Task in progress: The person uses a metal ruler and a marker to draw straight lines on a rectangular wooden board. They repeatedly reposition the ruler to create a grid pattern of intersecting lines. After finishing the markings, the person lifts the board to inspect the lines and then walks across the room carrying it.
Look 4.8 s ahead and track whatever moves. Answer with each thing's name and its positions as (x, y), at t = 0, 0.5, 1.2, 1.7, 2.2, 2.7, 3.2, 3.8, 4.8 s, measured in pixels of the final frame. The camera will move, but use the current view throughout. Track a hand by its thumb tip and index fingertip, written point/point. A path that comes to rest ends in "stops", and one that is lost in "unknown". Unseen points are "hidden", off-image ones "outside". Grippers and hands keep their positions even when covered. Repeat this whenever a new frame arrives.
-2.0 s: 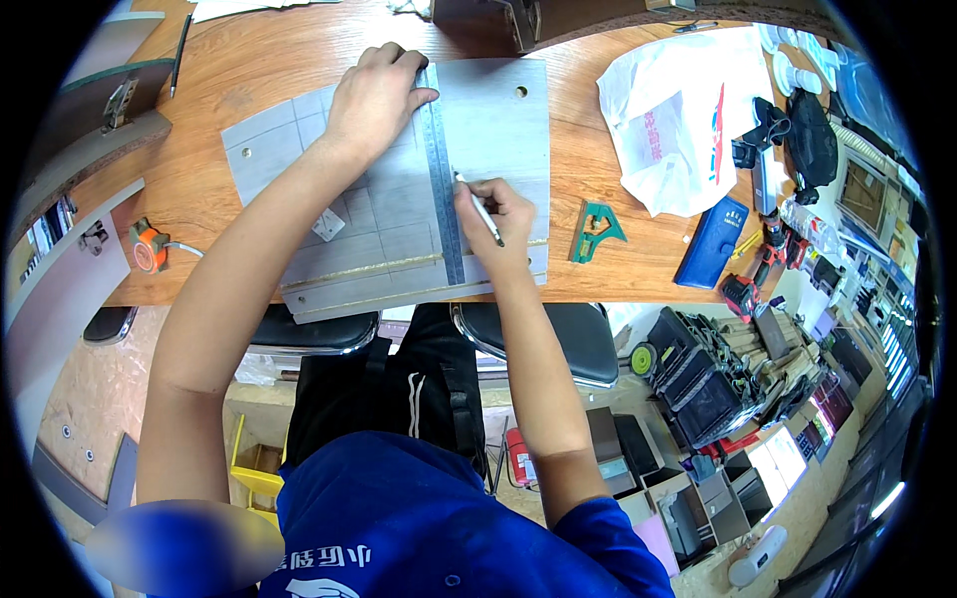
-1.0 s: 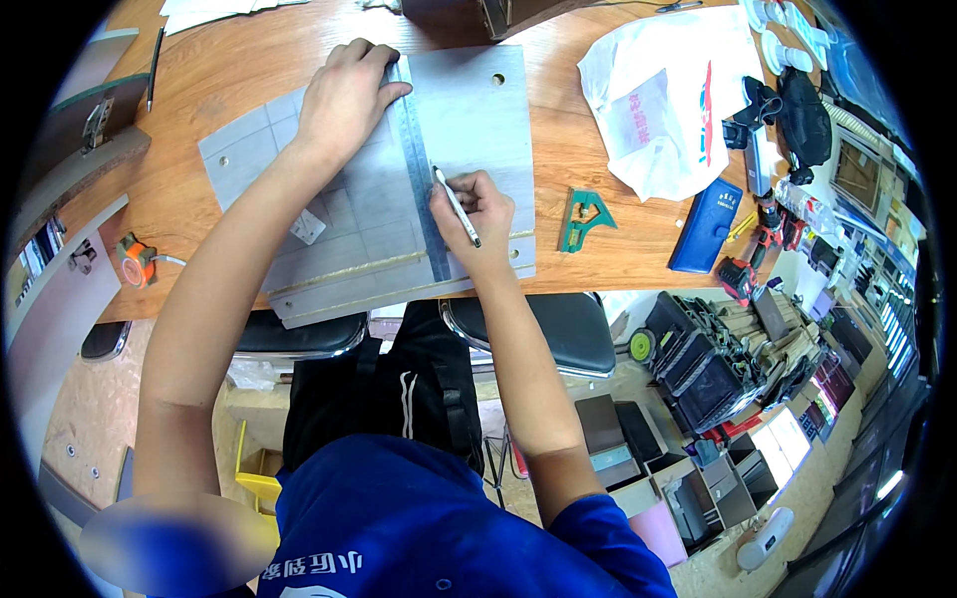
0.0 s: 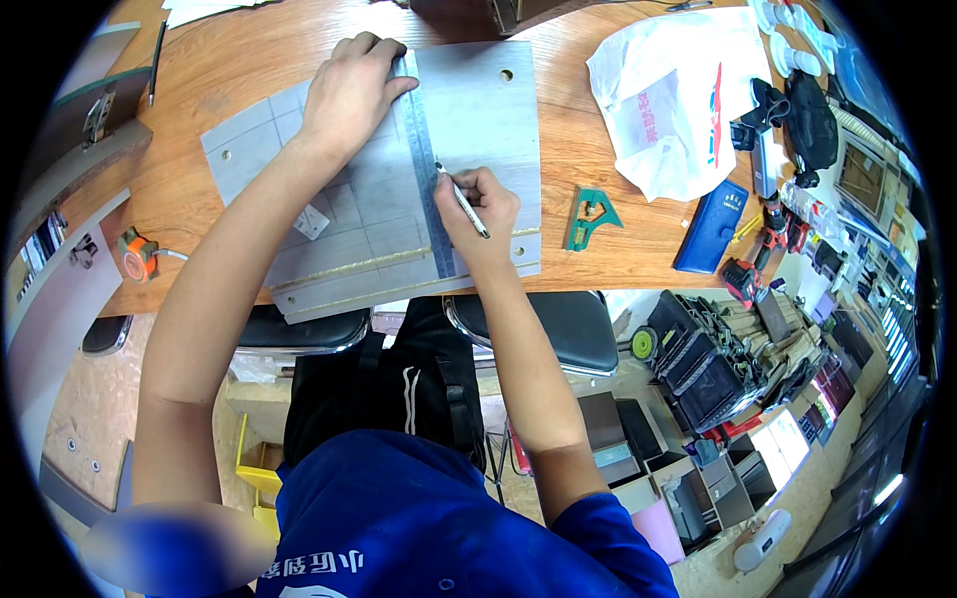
metal ruler: (425, 160) (425, 160) (425, 159) (425, 160) (424, 160) (419, 158) (383, 160) (322, 185) (346, 202)
white marker pen: (464, 202) (463, 203) (461, 203) (458, 205) (461, 201) (457, 199) (437, 261) (442, 256) (429, 232)
left hand: (410, 78)/(395, 47) (410, 79)/(395, 48) (412, 79)/(394, 51) (411, 78)/(396, 47) (411, 77)/(394, 48) (407, 77)/(391, 49) (355, 96)/(337, 70) (234, 151)/(211, 139) (254, 234)/(249, 228)
right hand: (443, 178)/(456, 192) (443, 179)/(458, 194) (442, 178)/(457, 193) (441, 179)/(453, 195) (443, 178)/(455, 192) (442, 177)/(452, 188) (428, 260)/(412, 242) (420, 255)/(416, 240) (407, 237)/(398, 211)

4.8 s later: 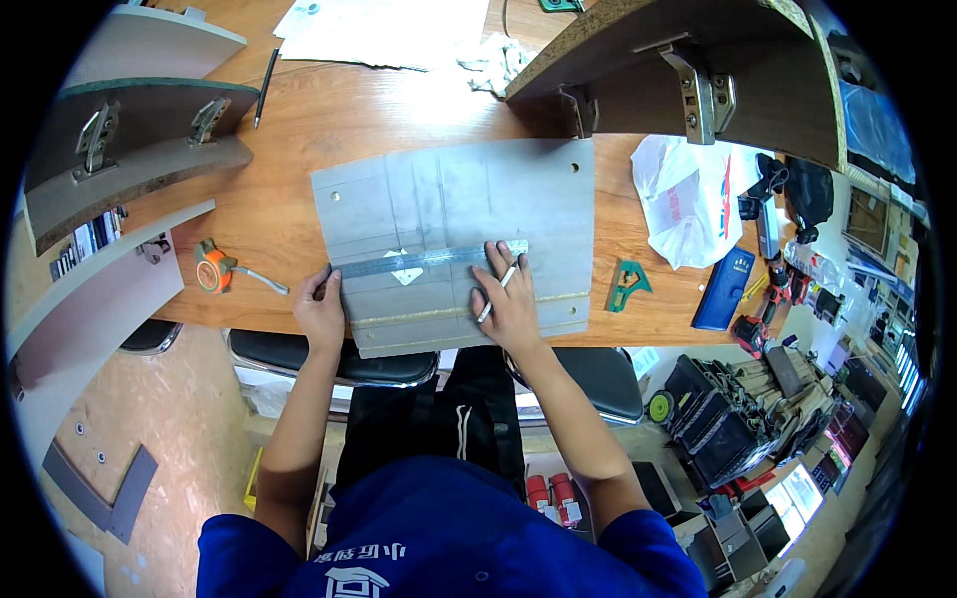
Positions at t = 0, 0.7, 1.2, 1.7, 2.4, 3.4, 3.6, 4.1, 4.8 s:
metal ruler: (428, 257) (425, 256) (429, 254) (429, 251) (427, 252) (427, 252) (428, 252) (406, 252) (472, 182)
white marker pen: (499, 290) (485, 292) (489, 289) (490, 287) (485, 289) (486, 290) (486, 289) (472, 304) (479, 296)
left hand: (335, 272)/(329, 266) (330, 275)/(328, 273) (337, 272)/(332, 273) (336, 270)/(330, 272) (333, 271)/(329, 273) (336, 271)/(330, 273) (335, 270)/(331, 272) (297, 243)/(297, 239) (442, 79)/(426, 61)
right hand: (480, 292)/(476, 270) (469, 292)/(467, 271) (472, 289)/(469, 267) (471, 288)/(469, 266) (468, 289)/(466, 269) (469, 288)/(468, 266) (469, 287)/(468, 266) (460, 303)/(457, 283) (468, 302)/(469, 276)

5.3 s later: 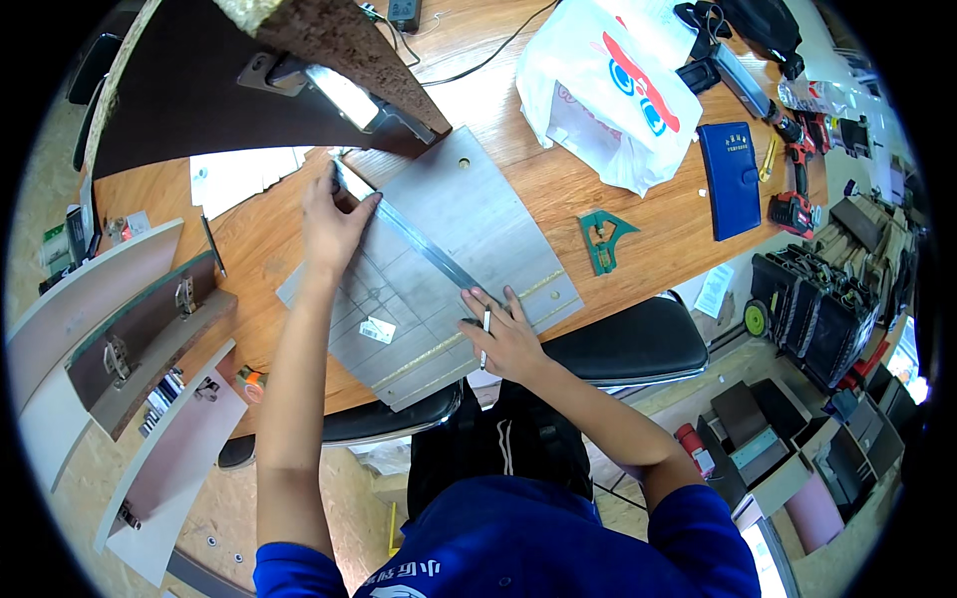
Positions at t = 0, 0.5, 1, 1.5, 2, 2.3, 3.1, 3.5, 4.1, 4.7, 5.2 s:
metal ruler: (416, 241) (429, 245) (433, 246) (433, 245) (435, 241) (438, 245) (444, 257) stops
white marker pen: (484, 336) (497, 351) (500, 352) (502, 351) (512, 324) (546, 260) (534, 315) (500, 230) (485, 241) stops
left hand: (375, 198)/(333, 166) (416, 229)/(364, 179) (427, 235)/(376, 186) (437, 251)/(381, 186) (441, 245)/(388, 188) (443, 247)/(391, 188) (453, 269)/(409, 206) (453, 267)/(411, 201) stops
right hand: (477, 343)/(463, 324) (491, 354)/(478, 339) (495, 357)/(482, 340) (496, 359)/(482, 342) (489, 330)/(484, 304) (513, 259)/(512, 241) (505, 325)/(501, 303) (471, 226)/(472, 223) (460, 250)/(472, 246) (466, 254)/(472, 251) (468, 257)/(472, 251)

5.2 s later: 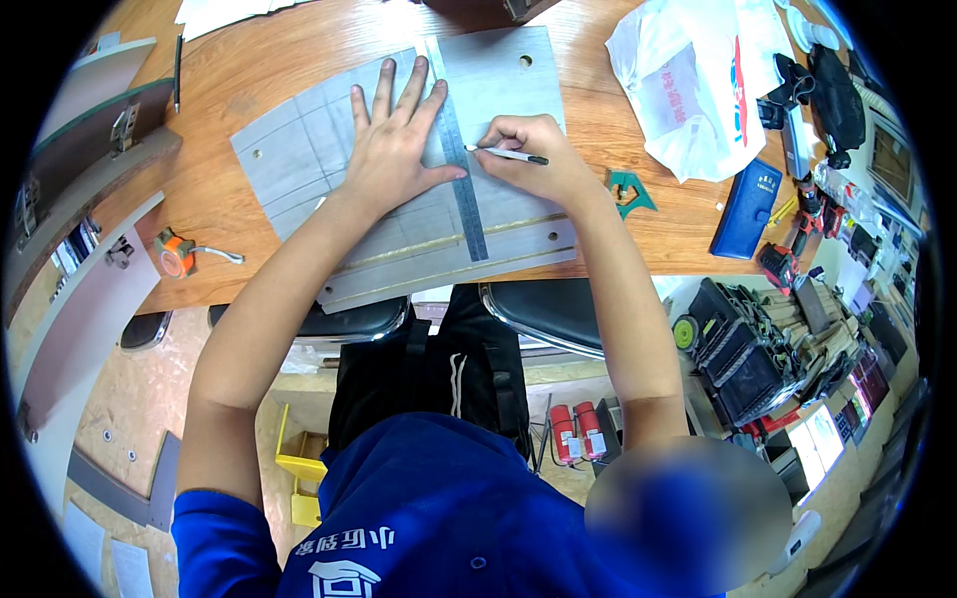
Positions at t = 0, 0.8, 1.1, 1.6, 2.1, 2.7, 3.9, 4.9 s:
white marker pen: (508, 154) (498, 97) (509, 149) (489, 60) (499, 92) (500, 86) (497, 83) (485, 62)
right hand: (480, 161)/(486, 156) (466, 105)/(472, 97) (478, 152)/(488, 149) (456, 67)/(464, 62) (466, 98)/(477, 95) (469, 75)/(476, 67) (467, 74)/(470, 65) (454, 61)/(456, 55)

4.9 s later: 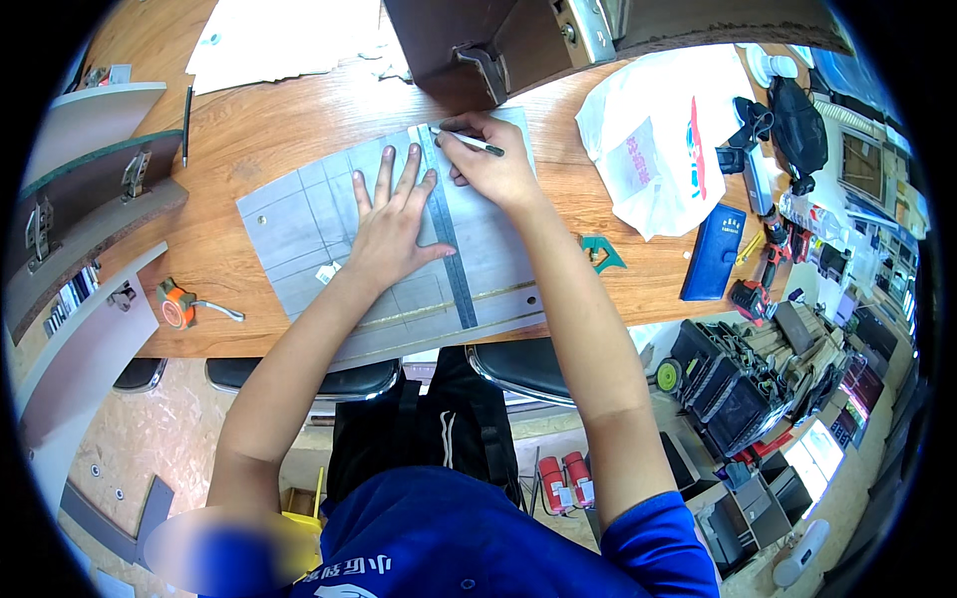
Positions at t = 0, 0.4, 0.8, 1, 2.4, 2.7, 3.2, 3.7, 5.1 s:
white marker pen: (468, 141) (467, 135) (486, 216) (482, 181) (468, 156) (487, 225) (474, 178) (493, 278) (507, 280)
right hand: (441, 140)/(442, 133) (439, 135)/(440, 134) (460, 214)/(461, 210) (454, 179)/(456, 176) (445, 156)/(446, 154) (463, 224)/(463, 217) (450, 179)/(451, 175) (472, 275)/(476, 273) (489, 264)/(480, 252)

